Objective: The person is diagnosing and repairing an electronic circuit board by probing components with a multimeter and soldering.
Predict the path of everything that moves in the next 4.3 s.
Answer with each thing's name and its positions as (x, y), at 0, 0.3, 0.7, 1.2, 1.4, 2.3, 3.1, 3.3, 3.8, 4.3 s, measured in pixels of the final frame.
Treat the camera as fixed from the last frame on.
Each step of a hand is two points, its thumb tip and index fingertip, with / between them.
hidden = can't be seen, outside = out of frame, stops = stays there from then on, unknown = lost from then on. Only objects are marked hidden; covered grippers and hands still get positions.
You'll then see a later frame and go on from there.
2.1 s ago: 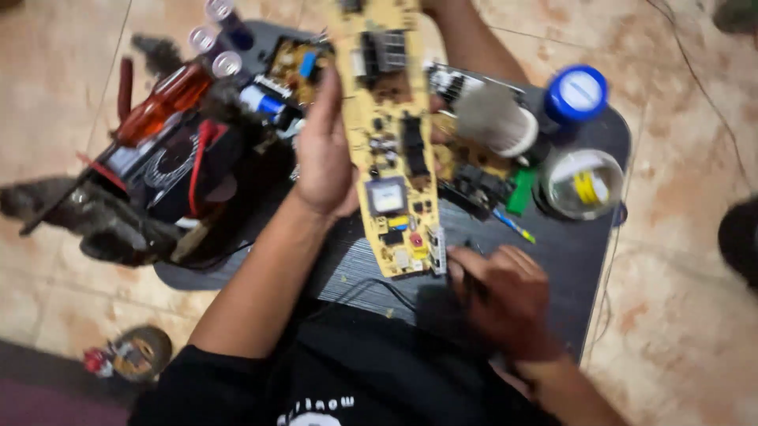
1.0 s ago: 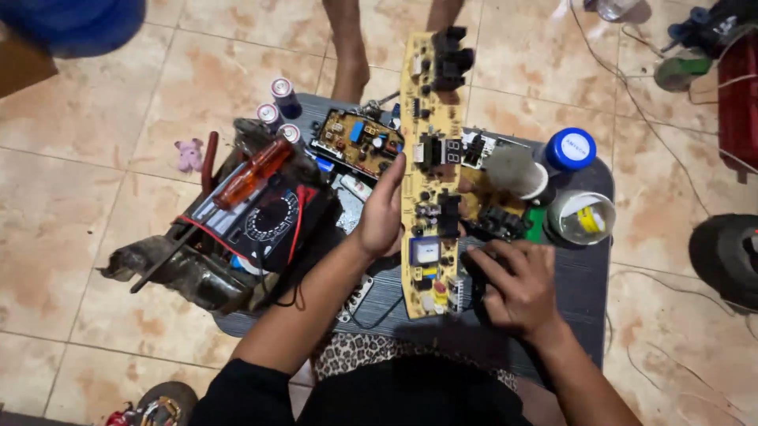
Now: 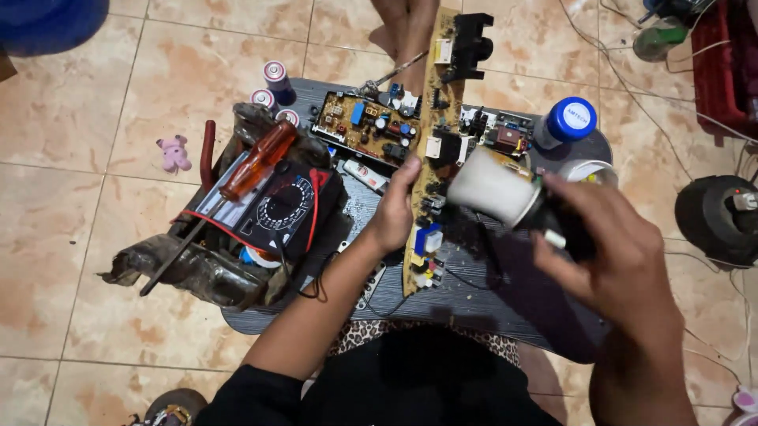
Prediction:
long yellow circuit board: (436, 160) (443, 162) (454, 171) (449, 163) (456, 167) (458, 175) (469, 183) (478, 188) (475, 162) (431, 152)
white-bristled brush with black handle: (527, 207) (502, 227) (499, 221) (514, 217) (512, 210) (525, 213) (524, 209) (517, 214) (563, 162) (513, 164)
left hand: (411, 157)/(452, 158) (416, 162)/(450, 165) (430, 169)/(466, 147) (427, 166)/(444, 149) (441, 171)/(457, 145) (444, 168)/(459, 150) (475, 185)/(464, 141) (490, 200)/(474, 146) (475, 169)/(465, 119) (385, 144)/(467, 158)
right hand: (535, 235)/(548, 182) (514, 254)/(518, 213) (506, 247)/(511, 201) (525, 234)/(529, 199) (518, 238)/(526, 198) (530, 242)/(532, 212) (525, 234)/(532, 204) (509, 236)/(521, 200) (557, 182)/(580, 150) (522, 184)/(526, 163)

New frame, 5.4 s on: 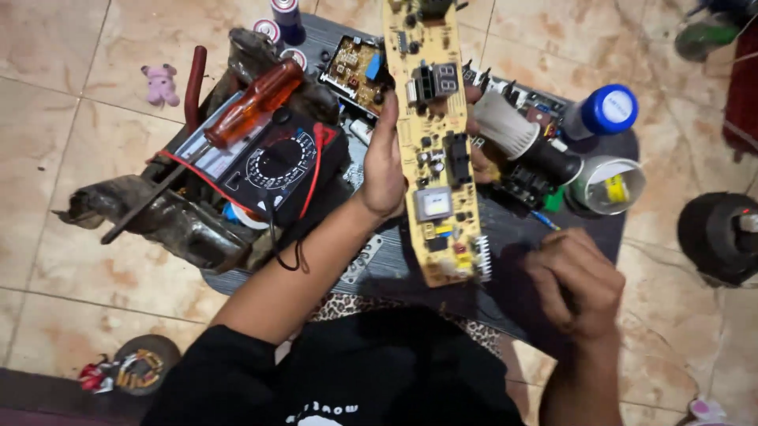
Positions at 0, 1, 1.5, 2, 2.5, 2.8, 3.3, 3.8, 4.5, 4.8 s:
long yellow circuit board: (434, 124) (507, 247) (516, 251) (462, 210) (459, 191) (440, 204) (448, 195) (450, 202) (444, 199) (445, 198)
black multimeter probe: hidden (626, 191) (623, 181) (608, 200) (588, 283) (520, 236) (490, 237) (491, 240) (512, 217) (520, 207)
left hand: (389, 95)/(477, 93) (510, 294)/(521, 218) (485, 233)/(496, 192) (477, 117)/(513, 151) (465, 119)/(471, 113) (441, 131)/(453, 121) (449, 131)/(460, 123) (449, 135)/(458, 128) (433, 141)/(448, 132) (441, 138)/(446, 130)
right hand: (532, 258)/(529, 268) (597, 170)/(633, 159) (592, 161)/(625, 140) (593, 157)/(583, 153) (561, 278)/(559, 265) (498, 224)/(499, 212) (473, 223)/(467, 212) (474, 222)/(471, 210) (461, 239)/(456, 203) (464, 229)/(459, 203)

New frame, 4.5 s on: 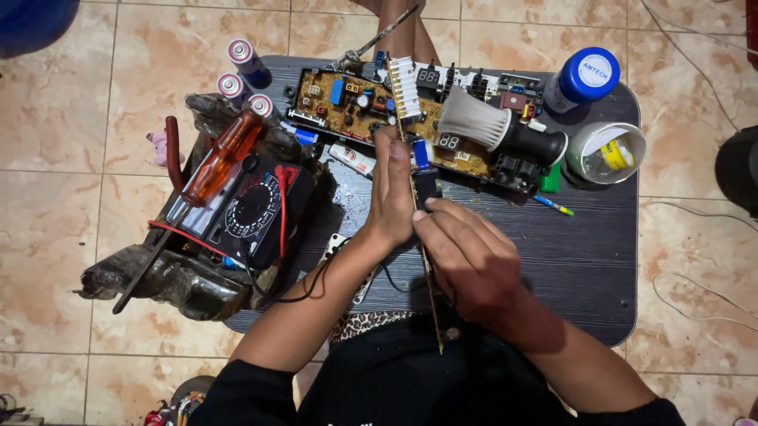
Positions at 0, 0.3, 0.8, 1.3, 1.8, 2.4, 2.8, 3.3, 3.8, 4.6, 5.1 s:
black multimeter probe: (474, 217) (482, 205) (494, 186) (477, 178) (473, 166) (457, 178) (455, 180) (452, 187) (475, 161) (456, 195) (472, 222)
left hand: (390, 155)/(413, 139) (397, 151)/(410, 138) (410, 134)/(419, 130) (414, 138)/(428, 137) (414, 133)/(424, 131) (415, 133)/(417, 130) (408, 133)/(426, 137) (409, 129)/(430, 135) (412, 131)/(426, 133) (406, 127)/(416, 128) (389, 122)/(416, 122)
right hand: (424, 250)/(414, 215) (428, 239)/(419, 214) (453, 178)/(454, 177) (441, 173)/(439, 169) (438, 164)/(437, 161) (428, 178)/(428, 172) (425, 180)/(430, 181) (422, 182)/(427, 180) (442, 162)/(444, 167) (429, 189)/(426, 188) (441, 214)/(434, 203)

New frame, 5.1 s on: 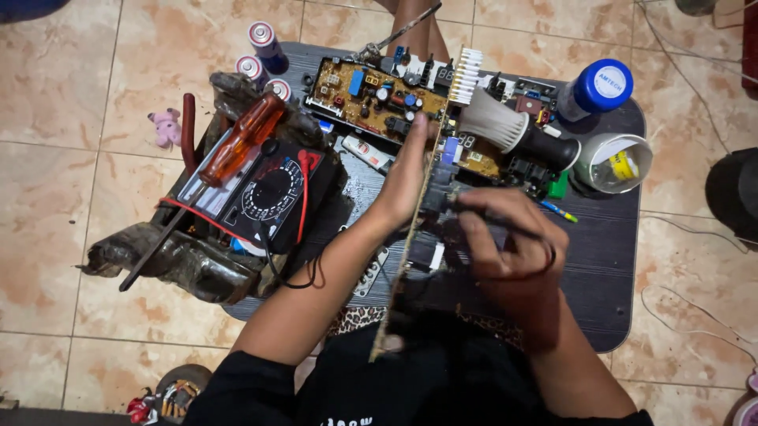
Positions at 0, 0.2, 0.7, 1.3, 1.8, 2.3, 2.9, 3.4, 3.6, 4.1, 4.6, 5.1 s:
black multimeter probe: (500, 220) (494, 208) (469, 174) (475, 195) (467, 244) (462, 264) (461, 283) hidden hidden hidden (517, 239) (543, 232)
left hand: (419, 116)/(437, 120) (416, 115)/(438, 121) (426, 117)/(446, 129) (419, 124)/(428, 118) (403, 132)/(414, 114) (399, 134)/(427, 109) (407, 153)/(426, 125) (407, 146)/(424, 122) (406, 147)/(424, 122) (399, 148)/(419, 124) (407, 147)/(413, 122) (422, 143)/(437, 127)
right hand: (469, 210)/(461, 199) (462, 202)/(455, 194) (437, 178)/(439, 176) (442, 190)/(439, 191) (446, 242)/(453, 227) (436, 237)/(434, 226) (436, 251)/(432, 229) (439, 250)/(431, 228) (441, 251)/(431, 226) (440, 246)/(433, 226) (499, 223)/(499, 213) (487, 190)/(489, 185)

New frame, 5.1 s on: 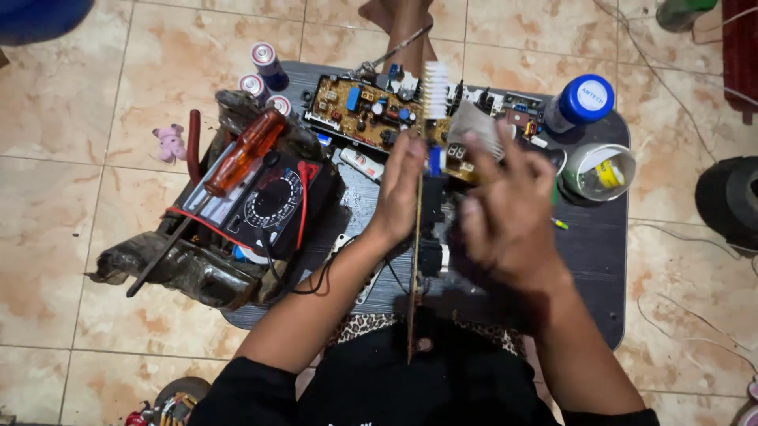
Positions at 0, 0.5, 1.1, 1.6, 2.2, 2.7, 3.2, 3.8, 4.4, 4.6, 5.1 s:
long yellow circuit board: (424, 213) (417, 208) (414, 204) (393, 188) (438, 204) (427, 173) (427, 170) (432, 176) (438, 194) (443, 189) (442, 181)
black multimeter probe: (524, 232) (547, 227) (530, 201) (491, 198) (508, 206) (489, 192) (492, 191) (496, 189) (516, 184) (511, 187) (506, 179)
left hand: (411, 152)/(426, 136) (403, 143)/(409, 123) (397, 132)/(429, 128) (360, 115)/(432, 100) (421, 118)/(427, 120) (414, 116)/(414, 104) (416, 122)/(416, 98) (432, 139)/(419, 113) (443, 151)/(430, 123) (451, 155)/(431, 121) (448, 161)/(435, 122)
right hand: (471, 194)/(473, 190) (552, 217)/(486, 213) (510, 191)/(489, 197) (499, 199)/(489, 188) (488, 203)/(491, 195) (478, 194)/(474, 173) (472, 206)/(478, 169) (472, 186)/(481, 168) (491, 174)/(490, 176) (485, 179)/(484, 176) (480, 173)/(478, 172)

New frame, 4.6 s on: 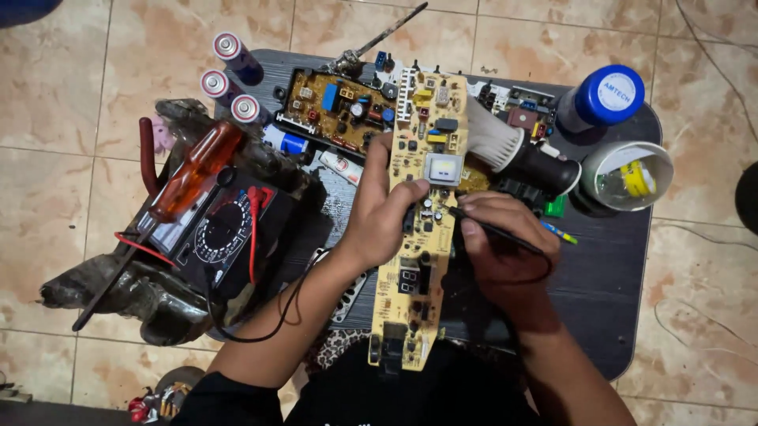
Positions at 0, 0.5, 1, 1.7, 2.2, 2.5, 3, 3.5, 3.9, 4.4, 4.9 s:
long yellow circuit board: (420, 221) (420, 213) (423, 214) (404, 206) (403, 198) (401, 197) (411, 201) (424, 182) (414, 199) (406, 207) (404, 206)
black multimeter probe: (495, 230) (491, 217) (499, 218) (480, 231) (479, 237) (469, 229) (465, 228) (531, 170) (540, 117) (520, 121) (521, 128)
left hand: (428, 187)/(411, 139) (426, 192)/(414, 141) (430, 197)/(418, 143) (395, 166)/(382, 127) (399, 167)/(383, 124) (393, 167)/(376, 118) (413, 176)/(397, 126) (416, 157)/(402, 91) (401, 193)/(401, 143) (409, 186)/(403, 145) (400, 182)/(405, 142)
right hand: (464, 220)/(466, 213) (461, 208)/(461, 206) (466, 205)/(465, 208) (446, 225)/(451, 218) (443, 230)/(449, 221) (435, 226)/(438, 218) (429, 226)/(432, 219) (487, 176)/(485, 166) (512, 108)/(509, 98) (488, 109)/(489, 106) (489, 114)/(487, 112)

